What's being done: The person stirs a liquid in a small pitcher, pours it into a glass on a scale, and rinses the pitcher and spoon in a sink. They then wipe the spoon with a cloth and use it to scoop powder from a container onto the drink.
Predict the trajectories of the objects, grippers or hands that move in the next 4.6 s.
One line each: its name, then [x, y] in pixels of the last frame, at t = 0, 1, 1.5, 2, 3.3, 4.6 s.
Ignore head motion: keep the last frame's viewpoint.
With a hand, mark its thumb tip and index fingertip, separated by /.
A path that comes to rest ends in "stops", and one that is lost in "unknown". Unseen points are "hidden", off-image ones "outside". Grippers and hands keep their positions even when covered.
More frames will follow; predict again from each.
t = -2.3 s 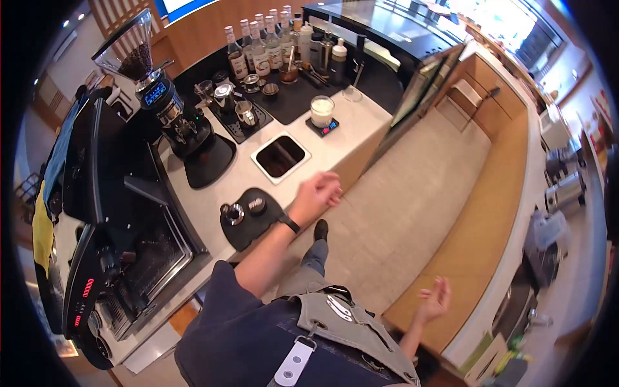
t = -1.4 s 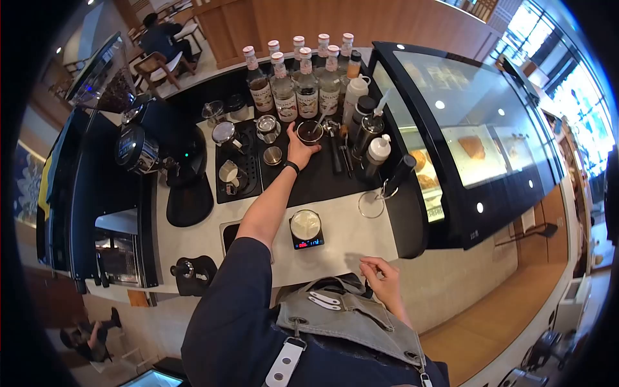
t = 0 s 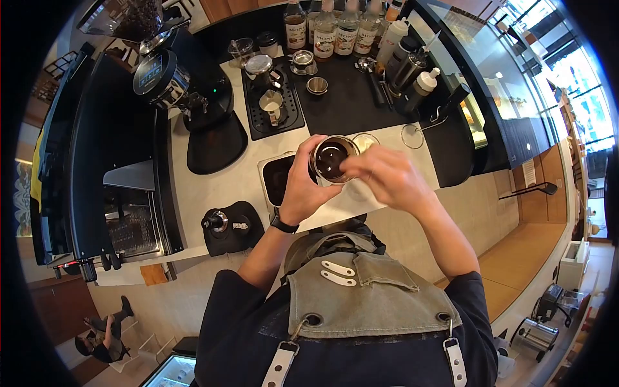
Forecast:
small glass pitcher of chocolate: [334, 160] [340, 153] [348, 143] [351, 138] [357, 130] [356, 139]
long metal spoon: [340, 168] [340, 173] [338, 141] [346, 145] [332, 149] [340, 137]
left hand: [341, 185]/[324, 139] [342, 176]/[331, 131] [345, 165]/[339, 121] [346, 159]/[343, 115] [355, 150]/[342, 110] [351, 153]/[344, 117]
right hand: [355, 177]/[353, 166] [367, 178]/[364, 171] [369, 143]/[364, 137] [388, 147]/[381, 140] [362, 172]/[365, 161] [376, 162]/[369, 152]

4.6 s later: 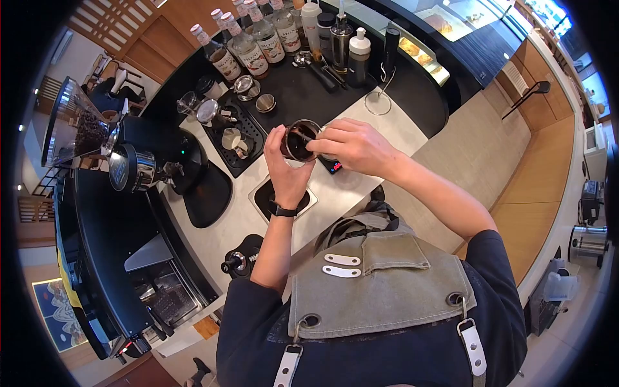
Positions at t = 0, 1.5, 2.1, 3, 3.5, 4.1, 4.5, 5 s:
small glass pitcher of chocolate: [302, 141] [293, 139] [294, 141] [313, 127] [315, 125] [315, 127] [318, 137] [331, 130]
long metal spoon: [306, 139] [301, 149] [322, 142] [339, 114] [333, 115] [336, 116] [338, 124] [354, 120]
left hand: [312, 153]/[284, 127] [303, 153]/[274, 128] [299, 158]/[281, 123] [310, 146]/[306, 107] [311, 143]/[312, 105] [306, 142]/[313, 107] [306, 153]/[316, 117] [322, 141]/[332, 111]
right hand: [330, 153]/[316, 148] [321, 163]/[313, 157] [351, 149]/[343, 141] [368, 119]/[356, 112] [354, 120]/[342, 113] [356, 122]/[344, 114] [358, 129]/[345, 121] [372, 126]/[362, 118]

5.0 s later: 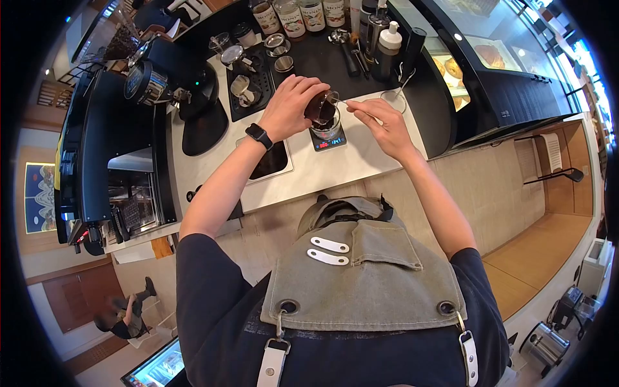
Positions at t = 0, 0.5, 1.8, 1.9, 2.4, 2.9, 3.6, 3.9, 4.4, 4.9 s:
long metal spoon: [341, 103] [327, 96] [346, 105] [346, 104] [345, 105] [348, 111] [349, 103] [352, 116] stops
left hand: [309, 114]/[326, 87] [296, 109]/[316, 82] [317, 107]/[340, 88] [318, 108]/[340, 89] [314, 109]/[336, 92] [317, 101]/[342, 90] [315, 104]/[343, 94] stops
right hand: [357, 115]/[350, 104] [343, 110]/[337, 98] [365, 116]/[358, 106] [366, 115]/[358, 104] [364, 117]/[354, 107] [372, 122]/[363, 113] [369, 113]/[360, 103] [378, 129]/[369, 118] [380, 130]/[371, 121] [374, 129]/[364, 118]

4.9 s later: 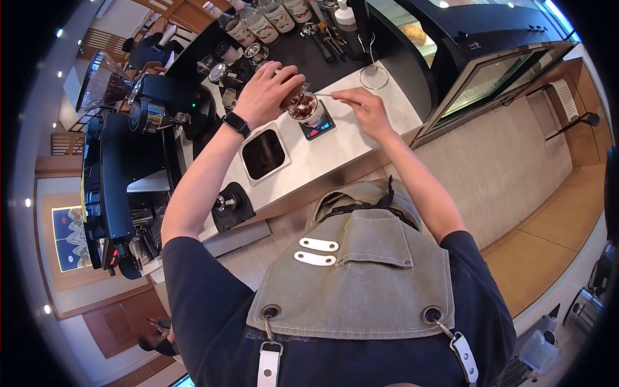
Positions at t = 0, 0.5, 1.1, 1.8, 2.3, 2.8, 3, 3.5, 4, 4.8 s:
long metal spoon: [321, 95] [320, 85] [320, 91] [328, 102] [303, 103] [308, 93] [304, 94] [301, 85] [316, 92] [323, 91]
right hand: [347, 103]/[333, 95] [345, 94]/[331, 86] [348, 97]/[334, 90] [351, 108]/[342, 102] [336, 114]/[319, 106] [334, 106]/[320, 94] [330, 109]/[317, 96] [327, 96]/[313, 88] [342, 98]/[330, 91] [350, 100]/[339, 92]

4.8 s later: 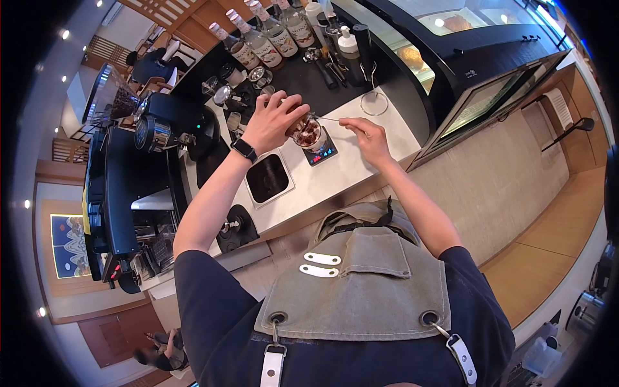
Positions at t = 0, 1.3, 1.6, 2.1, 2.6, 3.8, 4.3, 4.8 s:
small glass pitcher of chocolate: [297, 120] [293, 119] [294, 120] [274, 110] [253, 145] [362, 188] [447, 346] outside
long metal spoon: [327, 119] [331, 130] [327, 127] [326, 130] [322, 133] [387, 187] outside outside
left hand: [288, 129]/[306, 107] [279, 127]/[298, 106] [281, 127]/[299, 106] [276, 128]/[259, 93] [261, 156]/[225, 134] [357, 208]/[356, 162] [432, 372]/[463, 364] outside
right hand: [352, 128]/[342, 120] [357, 137]/[348, 131] [352, 135]/[341, 128] [350, 139]/[342, 131] [345, 141]/[342, 134] [411, 219]/[406, 205] outside outside

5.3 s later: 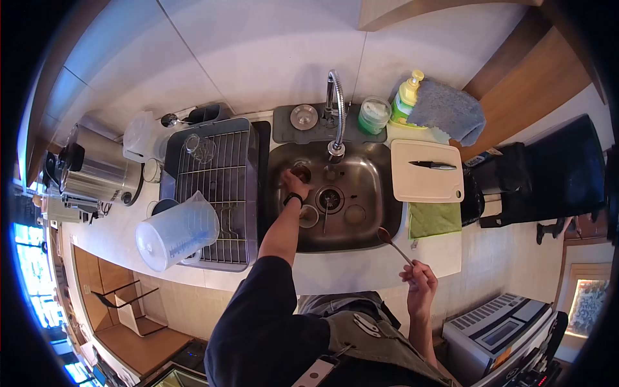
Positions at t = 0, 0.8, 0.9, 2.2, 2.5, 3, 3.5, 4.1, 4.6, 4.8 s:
long metal spoon: [397, 249] [375, 219] [376, 218] [346, 175] [347, 188] [346, 178] [347, 184] [349, 191] [341, 182] [343, 180]
chrome faucet lever: [347, 107] [349, 104] [347, 106] [345, 121] stops
left hand: [308, 183]/[288, 168] [352, 105]/[353, 105] [351, 109]/[349, 107] [335, 154]/[327, 143] [329, 240]/[325, 228] [327, 272]/[324, 259] [325, 272]/[323, 257] [323, 270]/[321, 255] [319, 273]/[318, 257] [316, 273]/[314, 257]
right hand: [418, 268]/[413, 262] [395, 235]/[391, 231] [396, 230]/[392, 226] [355, 178]/[355, 176] [356, 194]/[357, 189] [357, 174]/[354, 176] [354, 176]/[353, 176] [360, 203]/[361, 198] [347, 177]/[346, 178] [349, 176]/[345, 178]

